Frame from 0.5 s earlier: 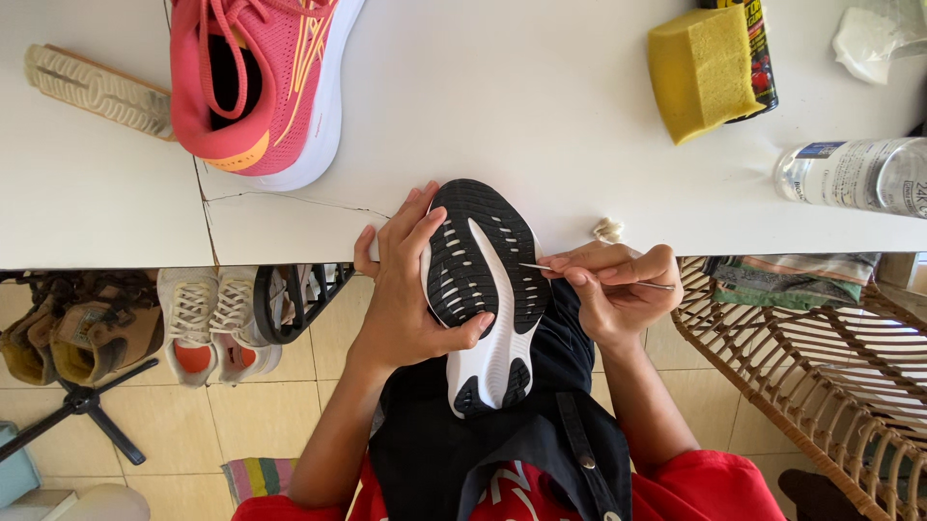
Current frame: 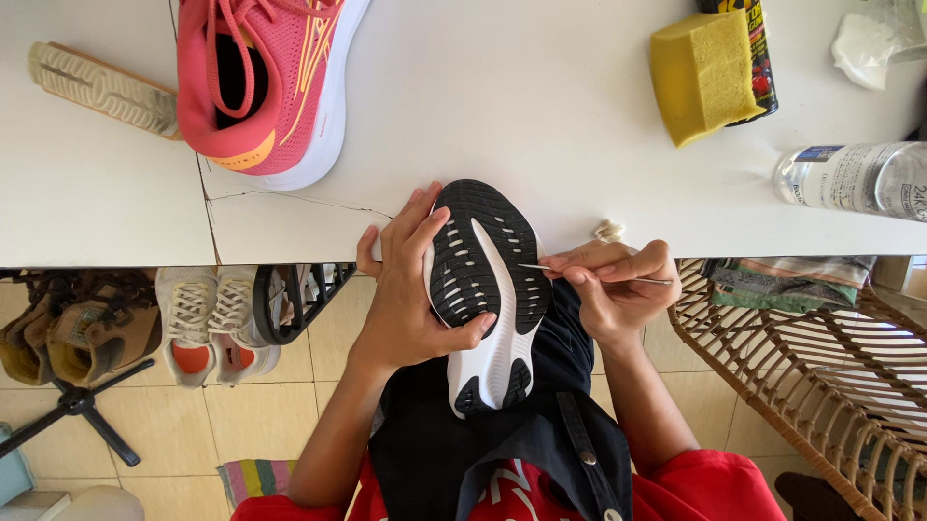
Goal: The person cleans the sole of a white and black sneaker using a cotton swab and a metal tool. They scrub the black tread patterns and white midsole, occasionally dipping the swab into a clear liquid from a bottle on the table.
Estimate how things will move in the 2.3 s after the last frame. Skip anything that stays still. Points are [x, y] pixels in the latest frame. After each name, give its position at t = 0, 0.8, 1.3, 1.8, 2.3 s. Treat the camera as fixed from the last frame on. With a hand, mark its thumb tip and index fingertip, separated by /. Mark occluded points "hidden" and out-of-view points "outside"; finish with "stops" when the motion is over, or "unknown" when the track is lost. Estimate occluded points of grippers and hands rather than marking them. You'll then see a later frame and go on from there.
thin metal pick tool: [597, 274] [587, 307] [559, 312] [549, 310] [549, 312]
left hand: [499, 319]/[450, 212] [503, 386]/[448, 217] [507, 377]/[453, 214] stops
right hand: [568, 267]/[603, 278] [549, 305]/[588, 311] [525, 311]/[564, 314] [514, 310]/[553, 317] [515, 311]/[554, 319]

